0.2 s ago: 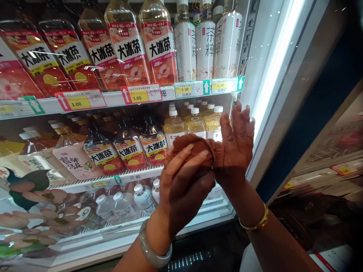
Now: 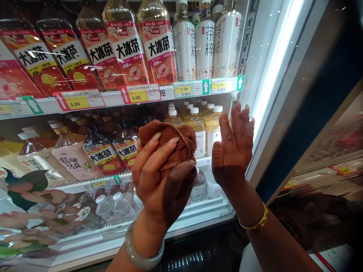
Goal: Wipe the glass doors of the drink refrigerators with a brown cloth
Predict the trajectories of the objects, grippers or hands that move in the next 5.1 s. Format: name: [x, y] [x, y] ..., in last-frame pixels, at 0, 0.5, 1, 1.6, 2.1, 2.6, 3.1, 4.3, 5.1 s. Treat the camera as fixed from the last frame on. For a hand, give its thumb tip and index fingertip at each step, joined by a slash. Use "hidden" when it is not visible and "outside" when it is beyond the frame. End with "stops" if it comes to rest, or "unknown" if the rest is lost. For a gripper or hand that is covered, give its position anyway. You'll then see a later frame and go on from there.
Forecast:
brown cloth: [171, 147] [170, 150] [173, 150] [183, 151] [168, 150] [174, 149] [163, 148] [194, 151] [163, 147]
left hand: [192, 167]/[194, 165] [188, 166]/[192, 167] [191, 167]/[193, 169] [197, 169]/[201, 171] [188, 164]/[190, 165] [194, 168]/[196, 167] [184, 163]/[187, 163] [207, 172]/[215, 173] [183, 161]/[184, 160]

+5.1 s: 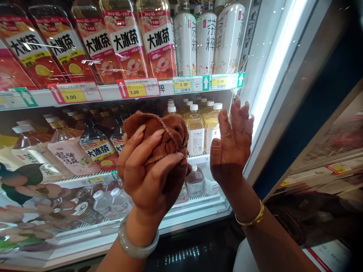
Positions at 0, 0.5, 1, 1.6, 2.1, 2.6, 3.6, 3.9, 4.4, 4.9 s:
brown cloth: [161, 142] [175, 145] [168, 144] [159, 142] [160, 143] [165, 141] [184, 143] [182, 146] [173, 143] [186, 146]
left hand: [181, 157]/[182, 156] [193, 166]/[194, 166] [188, 161]/[187, 160] [181, 158]/[180, 154] [181, 159]/[181, 156] [184, 159]/[187, 156] [199, 167]/[203, 166] [200, 166]/[204, 165] [192, 163]/[195, 163] [199, 167]/[202, 165]
right hand: [217, 141]/[227, 109] [217, 142]/[225, 110] [217, 142]/[226, 109] [218, 142]/[226, 110] [217, 141]/[226, 110] [217, 142]/[227, 110] [209, 142]/[220, 110] [209, 142]/[219, 110] [211, 142]/[217, 111] [212, 141]/[217, 113]

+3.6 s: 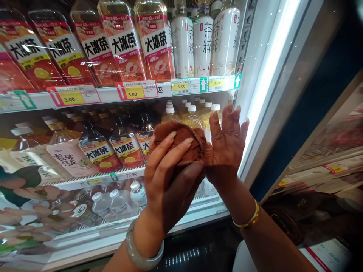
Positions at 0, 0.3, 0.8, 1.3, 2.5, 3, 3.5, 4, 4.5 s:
brown cloth: [181, 144] [180, 147] [170, 145] [183, 147] [188, 149] [183, 148] [182, 148] [164, 143] [161, 141]
left hand: [196, 167]/[200, 166] [197, 166]/[201, 166] [189, 164]/[192, 163] [196, 168]/[200, 166] [198, 173]/[204, 172] [196, 169]/[201, 168] [195, 169]/[199, 168] [184, 163]/[184, 160] [182, 162]/[182, 159]

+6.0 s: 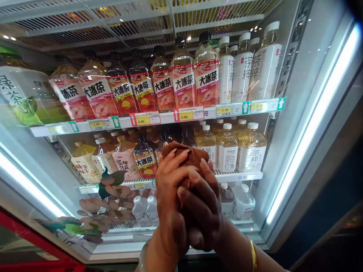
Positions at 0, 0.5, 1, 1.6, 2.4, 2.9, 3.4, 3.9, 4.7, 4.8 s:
brown cloth: [186, 162] [181, 158] [180, 162] [164, 175] [167, 168] [163, 168] [163, 171] [159, 173] [178, 163] [158, 175]
left hand: [189, 209]/[195, 166] [171, 213]/[160, 161] [166, 190]/[151, 149] [144, 190]/[130, 151] [141, 191]/[129, 153] [148, 179]/[130, 151] [149, 173]/[132, 152] [142, 172]/[121, 154] [142, 173]/[122, 156] [141, 174]/[123, 156]
right hand: [195, 236]/[181, 191] [174, 178]/[166, 169] [167, 185]/[165, 176] [158, 193]/[150, 188] [160, 188]/[154, 182] [159, 190]/[149, 184] [160, 191]/[151, 186] [158, 194]/[147, 191] [168, 186]/[164, 181] [157, 195]/[148, 192]

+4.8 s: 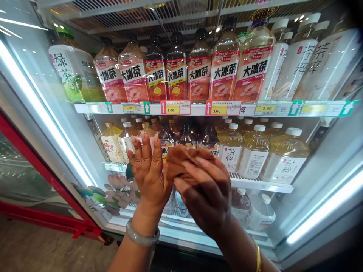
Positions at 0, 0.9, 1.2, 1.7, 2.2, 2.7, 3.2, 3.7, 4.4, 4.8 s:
brown cloth: [188, 165] [199, 160] [212, 155] [216, 156] [223, 152] [246, 147] [237, 150] [244, 148] [202, 160] [227, 153]
left hand: [168, 161]/[158, 140] [168, 164]/[158, 142] [168, 162]/[158, 142] [170, 163]/[159, 144] [175, 165]/[163, 145] [176, 167]/[168, 148] [180, 167]/[177, 148] [179, 167]/[178, 148] [186, 170]/[185, 148] [199, 169]/[200, 148]
right hand: [185, 185]/[179, 180] [191, 182]/[186, 176] [200, 179]/[199, 170] [202, 178]/[202, 171] [209, 174]/[211, 166] [227, 169]/[232, 162] [219, 171]/[223, 164] [225, 169]/[229, 162] [201, 183]/[196, 178] [219, 177]/[219, 172]

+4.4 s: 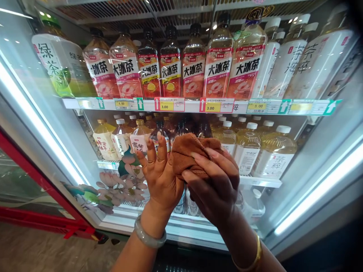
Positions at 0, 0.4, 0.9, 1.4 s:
brown cloth: [194, 156] [218, 149] [241, 149] [269, 148]
left hand: [179, 166]/[177, 144] [192, 165]/[192, 144] [210, 167]/[214, 145] [226, 166]/[238, 143]
right hand: [193, 179]/[188, 174] [211, 172]/[210, 167] [232, 173]/[233, 166] [255, 172]/[258, 165]

